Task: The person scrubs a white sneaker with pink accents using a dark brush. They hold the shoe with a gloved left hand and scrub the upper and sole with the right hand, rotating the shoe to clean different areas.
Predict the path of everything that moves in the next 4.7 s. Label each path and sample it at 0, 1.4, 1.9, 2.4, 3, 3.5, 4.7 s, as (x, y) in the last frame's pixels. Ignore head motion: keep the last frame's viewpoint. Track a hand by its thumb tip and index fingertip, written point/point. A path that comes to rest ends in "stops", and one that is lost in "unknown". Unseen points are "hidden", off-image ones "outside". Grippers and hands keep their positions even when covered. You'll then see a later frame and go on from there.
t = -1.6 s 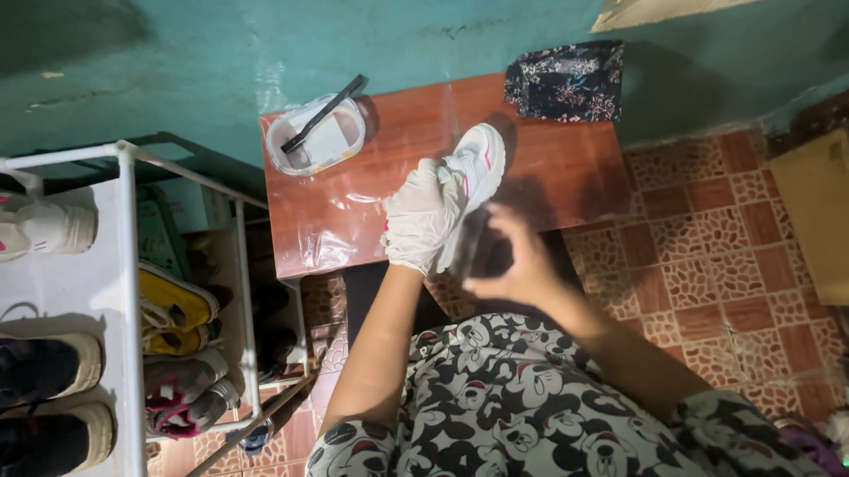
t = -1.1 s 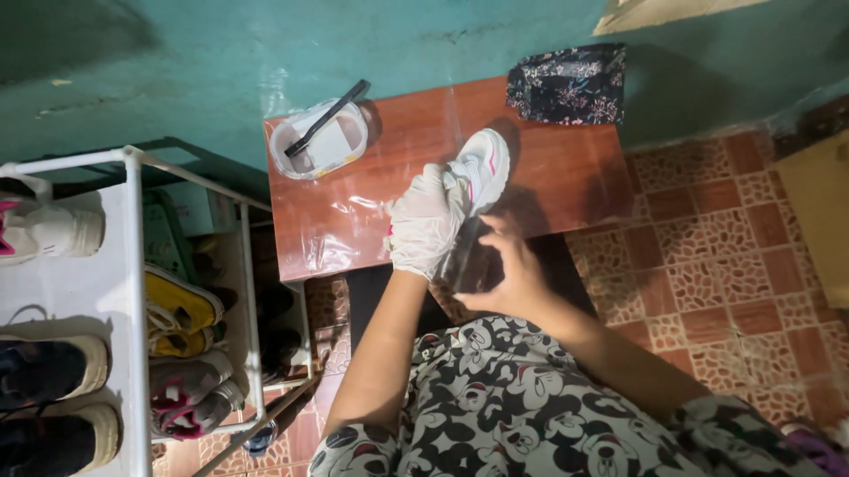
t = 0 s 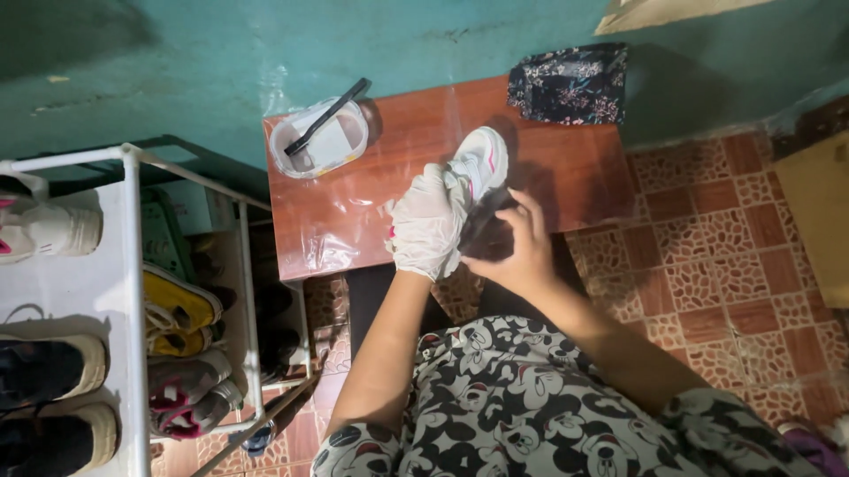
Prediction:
white sneaker with pink accents: (463, 187) (463, 184) (465, 185) (466, 187) (446, 186) (437, 183) (458, 193)
dark shoe brush: (484, 223) (502, 205) (508, 201) (496, 212) (472, 218) (480, 194) (492, 207)
left hand: (454, 178)/(441, 180) (462, 189)/(448, 182) (464, 194)/(449, 183) (466, 197)/(451, 183) (431, 193)/(410, 170) (456, 255)/(391, 173) (452, 223)/(434, 174)
right hand: (468, 251)/(506, 208) (475, 245)/(514, 200) (478, 238)/(520, 199) (474, 242)/(512, 204) (450, 246)/(484, 203) (462, 231)/(497, 183) (483, 235)/(499, 194)

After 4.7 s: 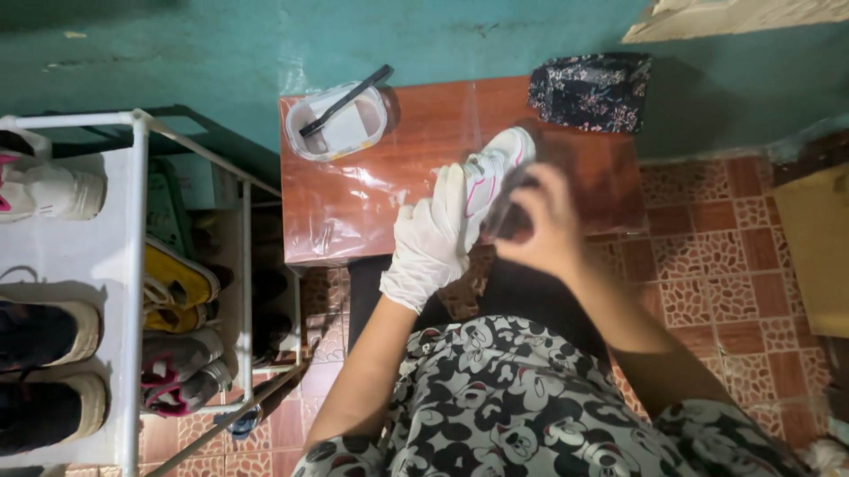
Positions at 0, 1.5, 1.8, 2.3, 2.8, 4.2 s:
white sneaker with pink accents: (479, 188) (484, 198) stops
dark shoe brush: (509, 205) (526, 212) (530, 207) (534, 206) (531, 202) (520, 177)
left hand: (469, 218)/(458, 166) (478, 216)/(499, 192) (490, 223)/(508, 204) (479, 225)/(490, 200) (490, 209)/(487, 199) (480, 211)/(477, 216)
right hand: (496, 233)/(518, 192) (526, 248)/(533, 190) (528, 247)/(534, 190) (529, 246)/(543, 187) (528, 241)/(541, 182) (510, 225)/(519, 148)

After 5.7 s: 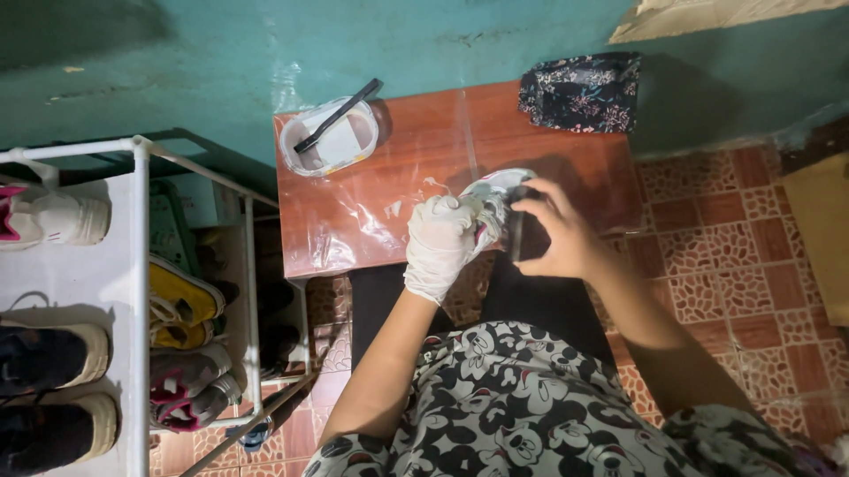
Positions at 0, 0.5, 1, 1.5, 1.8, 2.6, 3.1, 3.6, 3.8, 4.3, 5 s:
white sneaker with pink accents: (479, 209) (479, 209) (478, 208) (475, 211) (474, 211) (476, 209) (477, 210) (462, 192) (462, 194) (458, 184) (462, 186)
dark shoe brush: (520, 228) (515, 222) (509, 214) (503, 208) (504, 205) (498, 185) (528, 145) (537, 175) (501, 197) (486, 201) (510, 187)
left hand: (474, 219)/(471, 223) (478, 219)/(471, 223) (479, 220)/(469, 224) (475, 221)/(470, 224) (477, 220)/(469, 223) (474, 223)/(469, 222) (467, 216)/(468, 214) (433, 177)/(435, 169) (433, 179)/(428, 166) (444, 203)/(427, 203) (453, 206)/(434, 210)
right hand: (518, 259)/(516, 202) (514, 253)/(510, 199) (516, 247)/(507, 187) (514, 242)/(496, 174) (514, 245)/(495, 175) (496, 228)/(480, 154) (515, 192)/(537, 109) (502, 205)/(576, 153) (474, 225)/(523, 176) (465, 230)/(504, 185) (481, 219)/(520, 179)

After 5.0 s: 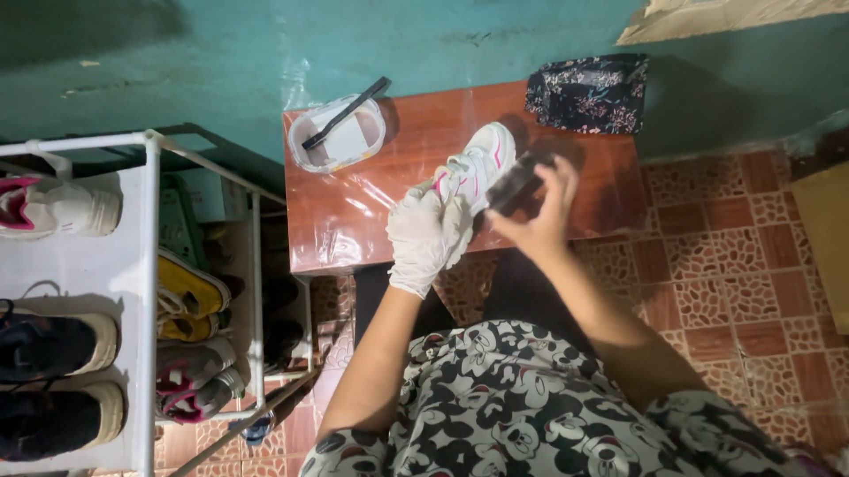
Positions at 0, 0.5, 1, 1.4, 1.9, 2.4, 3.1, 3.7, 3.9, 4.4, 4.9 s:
white sneaker with pink accents: (467, 183) (462, 182) (460, 183) (476, 181) (475, 186) (467, 189) (469, 190) (476, 189) (476, 189) (486, 207) (481, 203)
dark shoe brush: (515, 184) (504, 197) (500, 194) (535, 152) (529, 152) (510, 180) (497, 194) (526, 179) (515, 194) (553, 177) (540, 185)
left hand: (457, 202)/(439, 206) (449, 199)/(434, 204) (443, 200)/(429, 199) (466, 208)/(448, 203) (469, 208)/(449, 208) (464, 209)/(441, 204) (467, 238)/(448, 212) (476, 238)/(456, 210) (481, 236)/(460, 208) (478, 246)/(478, 224) (483, 236)/(472, 217)
right hand: (485, 217)/(525, 177) (481, 229)/(524, 186) (479, 226)/(534, 169) (503, 198)/(557, 129) (505, 203)/(541, 127) (491, 215)/(534, 147) (480, 222)/(523, 159) (502, 210)/(547, 156) (499, 219)/(540, 163) (542, 219)/(577, 147) (536, 231)/(524, 168)

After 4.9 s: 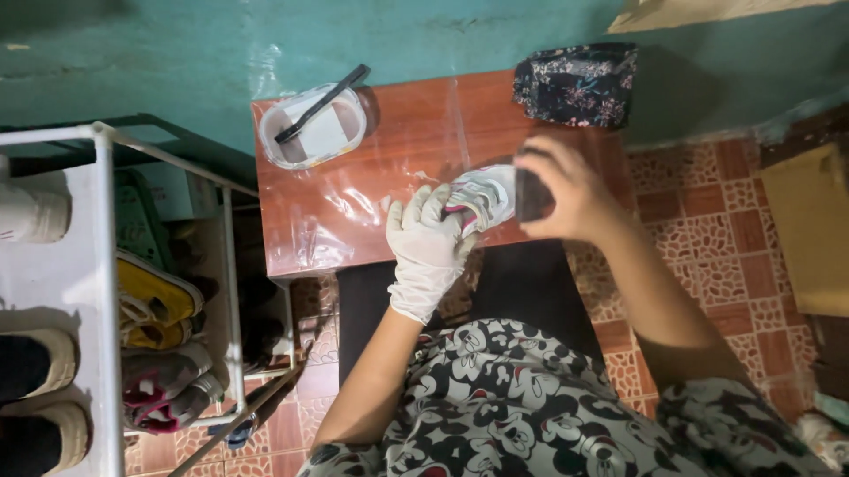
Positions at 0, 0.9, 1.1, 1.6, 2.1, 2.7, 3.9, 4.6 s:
white sneaker with pink accents: (471, 204) (447, 199) stops
dark shoe brush: (532, 187) (501, 212) (497, 212) (483, 231) (539, 172) (526, 180) (499, 201) (490, 222)
left hand: (473, 238)/(461, 220) (442, 224)/(427, 208) (435, 226)/(419, 206) stops
right hand: (528, 233)/(516, 169) (482, 240)/(503, 190) (478, 235)/(501, 188) (472, 255)/(482, 200) (511, 195)/(570, 141) (495, 221)/(547, 152) (476, 241)/(515, 177) (487, 254)/(501, 184)

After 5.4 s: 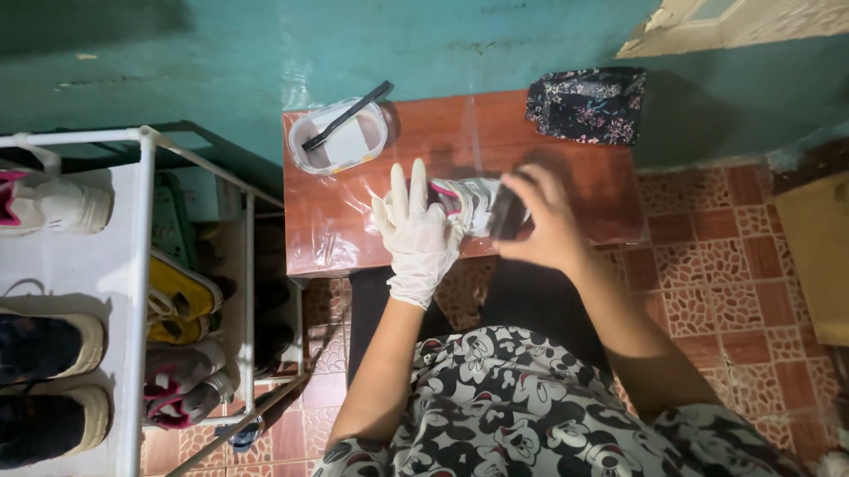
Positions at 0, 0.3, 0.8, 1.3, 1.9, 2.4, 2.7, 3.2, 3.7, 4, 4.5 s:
dark shoe brush: (507, 212) (506, 217) (508, 208) (510, 205) (511, 195) (506, 195) (511, 196) (514, 195) (507, 188) (510, 179) (505, 177)
right hand: (500, 247)/(508, 178) (505, 250)/(512, 178) (505, 250)/(511, 178) (500, 251)/(517, 180) (494, 229)/(506, 189) (492, 232)/(502, 191) (500, 235)/(507, 194) (505, 230)/(511, 189) (501, 222)/(505, 180) (503, 213)/(508, 172) (505, 212)/(509, 170)

